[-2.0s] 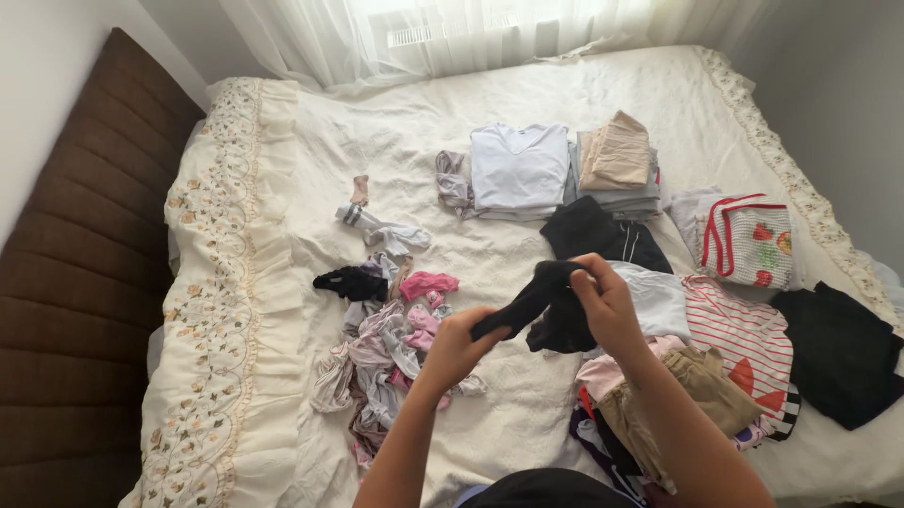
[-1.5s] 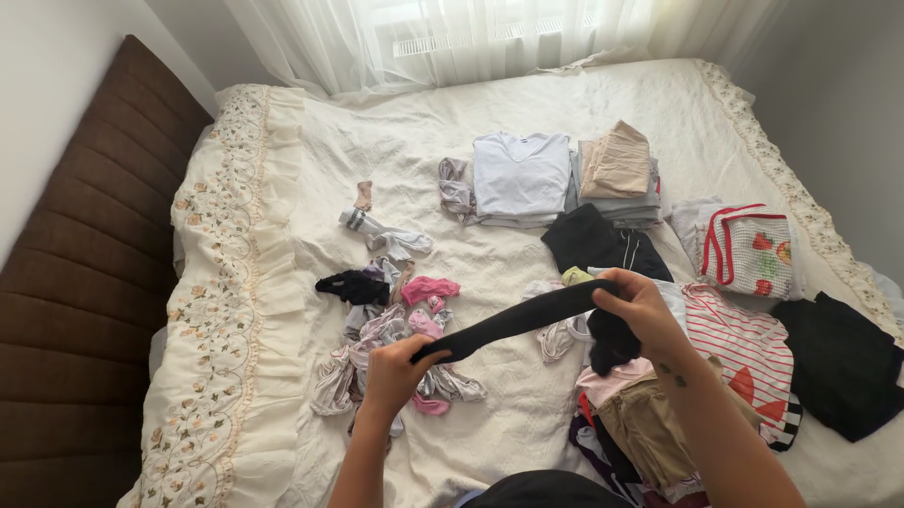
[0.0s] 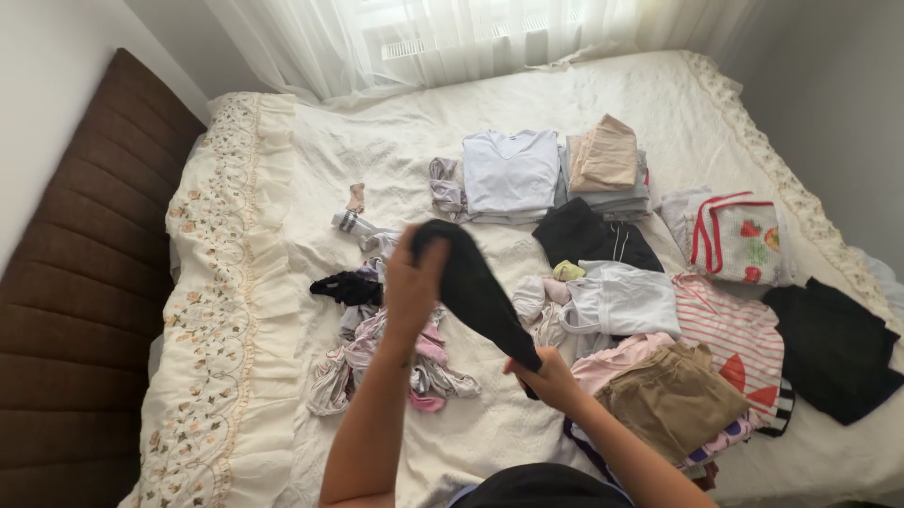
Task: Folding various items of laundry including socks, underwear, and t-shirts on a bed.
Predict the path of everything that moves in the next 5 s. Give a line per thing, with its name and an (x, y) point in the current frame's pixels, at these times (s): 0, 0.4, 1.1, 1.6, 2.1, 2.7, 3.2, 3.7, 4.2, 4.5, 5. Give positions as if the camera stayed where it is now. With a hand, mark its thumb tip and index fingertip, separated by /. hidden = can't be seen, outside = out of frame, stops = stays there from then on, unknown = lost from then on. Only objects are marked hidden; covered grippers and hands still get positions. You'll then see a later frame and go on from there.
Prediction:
pair of black socks: (473, 294) (488, 308) (497, 307) (493, 308) (517, 316) (504, 344) (506, 364) (509, 371) (500, 359) (500, 325) (525, 283)
left hand: (431, 237)/(423, 227) (461, 272)/(451, 270) (472, 315)/(466, 309) (500, 329)/(488, 321) (525, 338)/(499, 324) (473, 320)/(508, 318) (467, 324)/(501, 326) (493, 318)/(505, 331) (493, 307)/(488, 318) (523, 326)/(505, 317) (449, 306)/(457, 327)
right hand: (507, 366)/(515, 373) (540, 357)/(546, 347) (526, 320)/(516, 306) (524, 328)/(512, 316) (504, 337)/(513, 331) (526, 325)/(507, 321) (536, 313)/(525, 323) (516, 318)/(508, 316) (501, 386)/(498, 344) (503, 356)/(506, 329) (529, 297)/(539, 286)

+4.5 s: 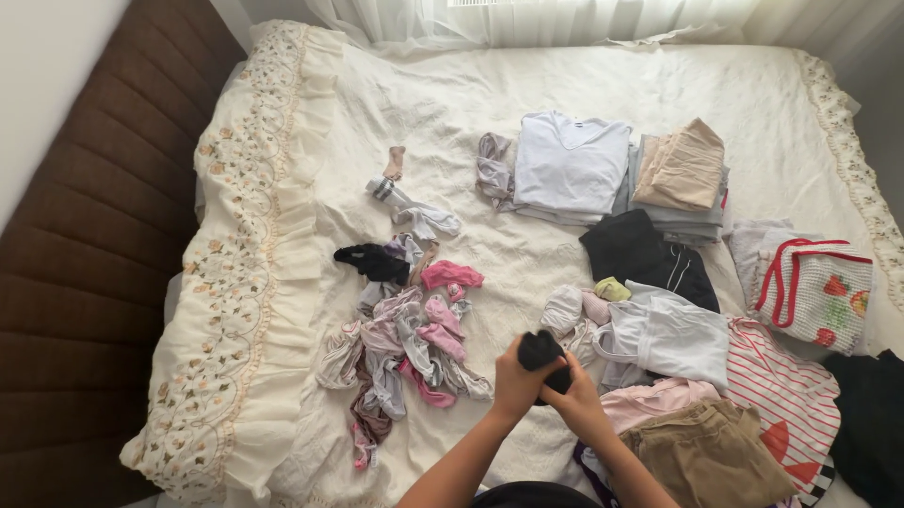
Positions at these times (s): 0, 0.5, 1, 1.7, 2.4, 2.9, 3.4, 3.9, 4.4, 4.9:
pair of black socks: (544, 361) (570, 304) (585, 269) (585, 276) stops
pale pink underwear: (388, 322) (388, 322) (385, 315) (398, 274) (514, 353) (541, 407) (543, 381) (527, 415) (521, 371) (567, 343)
left hand: (568, 366)/(549, 348) (481, 309)/(486, 332) (403, 338)/(388, 334) (383, 278)/(383, 279) (458, 339)/(458, 338) (506, 385)/(511, 392) (526, 397)/(542, 386) (518, 406)/(514, 369) (505, 362)/(518, 365) (507, 376)/(511, 374)
right hand: (536, 386)/(543, 355) (570, 316)/(581, 303) (595, 287)/(613, 282) (558, 327)/(558, 318) (561, 328)/(552, 324) (534, 364)/(545, 344) (551, 373)/(529, 365) (520, 411)/(510, 400) (530, 372)/(520, 371) (579, 341)/(575, 344)

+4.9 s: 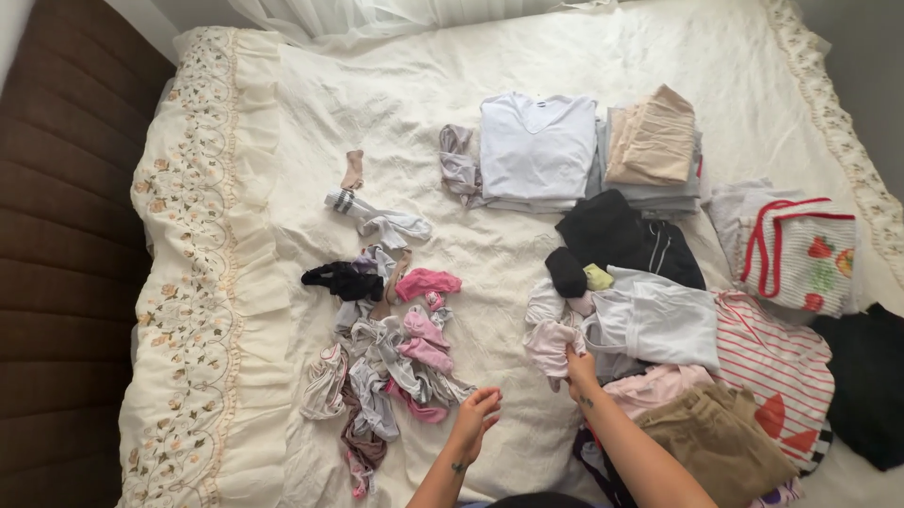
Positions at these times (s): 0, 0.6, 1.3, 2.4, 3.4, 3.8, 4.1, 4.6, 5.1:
pale pink underwear: (554, 347) (525, 274) stops
black underwear: (345, 279) (345, 279) (338, 282) (492, 404) (541, 387) (452, 414) (445, 476) (520, 379) (540, 388)
left hand: (494, 396)/(499, 391) (474, 424)/(472, 417) (367, 302)/(364, 292) (500, 399)/(521, 353) (446, 373)/(429, 358) (431, 431)/(444, 429) (483, 420)/(490, 417) (426, 389)/(440, 382) (428, 392)/(448, 384)
right hand: (567, 341)/(563, 344) (535, 281)/(538, 279) (548, 396)/(548, 389) (511, 351)/(511, 317) (667, 386)/(662, 369) (617, 437)/(616, 425) (481, 446)/(482, 409) (609, 379)/(606, 363) (656, 339)/(633, 328)

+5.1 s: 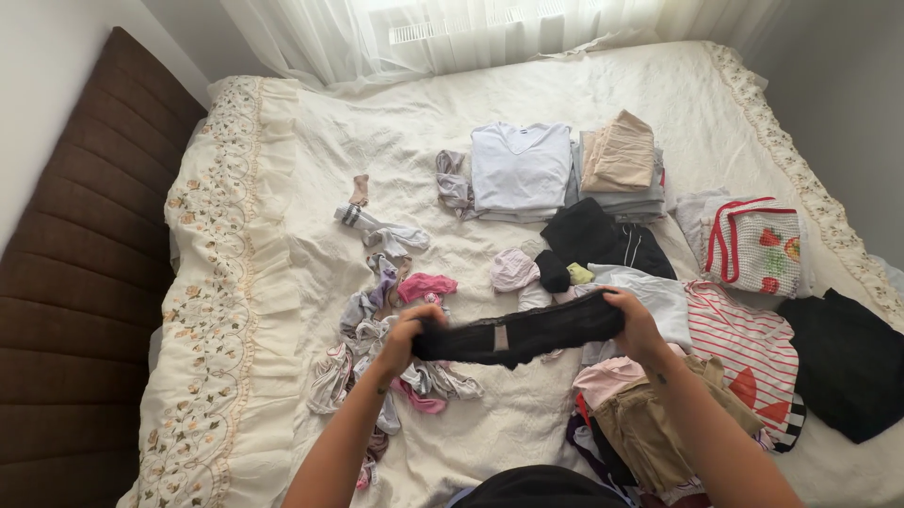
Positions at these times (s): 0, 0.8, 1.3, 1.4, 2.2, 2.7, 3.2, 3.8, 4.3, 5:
black underwear: (517, 334) (496, 318) (497, 353) (503, 349) (504, 335) (555, 230) (531, 237) stops
white patterned underwear: (329, 380) (329, 380) (329, 380) (329, 380) (329, 380) (329, 380) (329, 380) (333, 371) (432, 300) (477, 303)
left hand: (422, 331)/(438, 325) (483, 317)/(491, 310) (484, 356)/(484, 343) (479, 358)/(464, 342) (487, 320)/(490, 322) (459, 380)/(459, 386) (362, 386)/(356, 382) (335, 381)/(334, 381) (405, 291)/(414, 253) (381, 316)/(383, 287)
right hand: (613, 294)/(595, 288) (508, 358)/(501, 336) (519, 334)/(505, 334) (518, 335)/(505, 335) (504, 330)/(500, 321) (548, 236)/(559, 226) (531, 288)/(533, 272) (534, 351)/(533, 337) (447, 303)/(455, 266) (559, 307)/(564, 287)

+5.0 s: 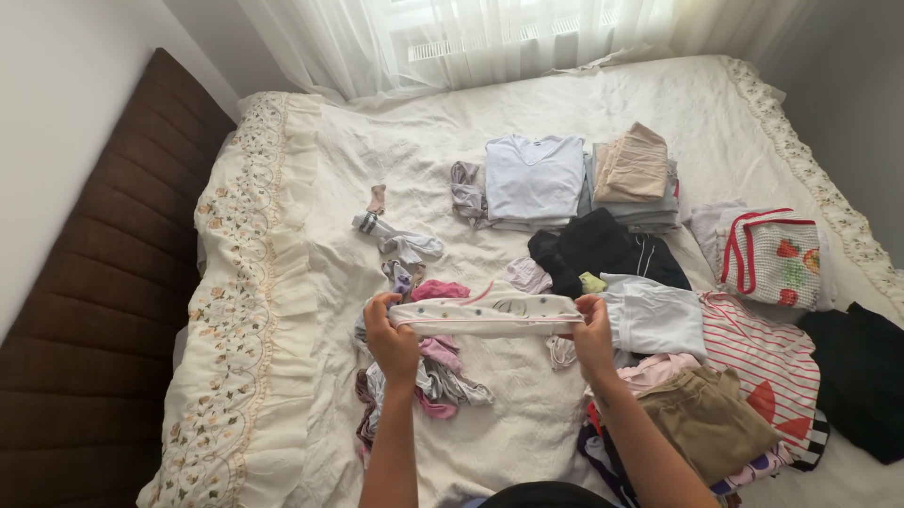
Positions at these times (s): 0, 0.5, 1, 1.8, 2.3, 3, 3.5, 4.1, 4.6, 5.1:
white patterned underwear: (487, 315) (507, 418) (525, 398) (501, 385) (529, 383) (578, 341) stops
pair of light pink socks: (438, 351) (438, 351) (438, 351) (438, 351) (438, 351) (438, 351) (441, 342) (485, 326) (522, 323) (506, 313)
left hand: (394, 326)/(396, 298) (449, 399)/(453, 404) (511, 425)/(519, 420) (493, 381)/(495, 370) (521, 378)/(528, 371) (461, 427)/(460, 413) (428, 342)/(433, 328) (468, 343)/(480, 331) (468, 329)/(458, 322) (500, 315)/(499, 308)
right hand: (568, 320)/(574, 300) (556, 389)/(542, 385) (545, 340)/(539, 333) (513, 379)/(515, 360) (531, 366)/(523, 367) (577, 334)/(589, 323) (544, 364)/(549, 350) (494, 334)/(501, 307) (532, 298)/(540, 302) (518, 320)/(514, 310)

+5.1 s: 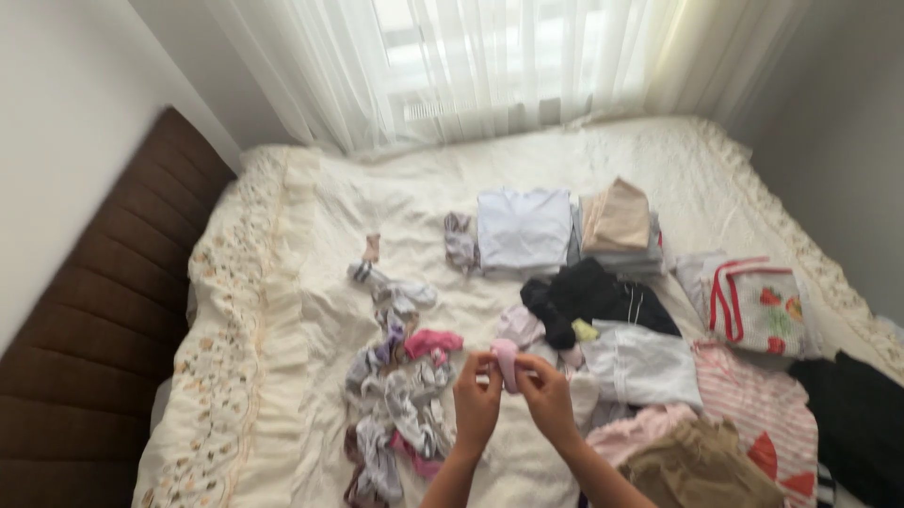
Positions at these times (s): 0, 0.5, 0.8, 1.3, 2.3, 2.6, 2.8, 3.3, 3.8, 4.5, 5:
pair of light pink socks: (504, 363) (509, 338) (510, 327) (518, 337) (524, 416) (505, 402) (523, 373) (494, 276) stops
white sock with dark marking: hidden hidden hidden hidden hidden hidden (406, 401) (406, 401) (418, 394) (413, 395) (439, 358)
left hand: (498, 364)/(496, 357) (489, 345)/(472, 332) (506, 351)/(490, 338) (508, 353)/(508, 341) (515, 379)/(523, 383) (499, 385)/(495, 387) (475, 398)/(470, 393) (418, 440)/(407, 430) (438, 405)/(428, 397) (446, 435)/(431, 419) (433, 384)/(430, 356)
right hand: (515, 369)/(511, 358) (528, 344)/(544, 332) (524, 346)/(544, 330) (521, 352)/(535, 341) (528, 368)/(515, 377) (503, 407)/(490, 399) (526, 384)/(527, 377) (566, 381)/(571, 377) (536, 420)/(533, 419) (532, 437)/(528, 436) (472, 371)/(469, 357)

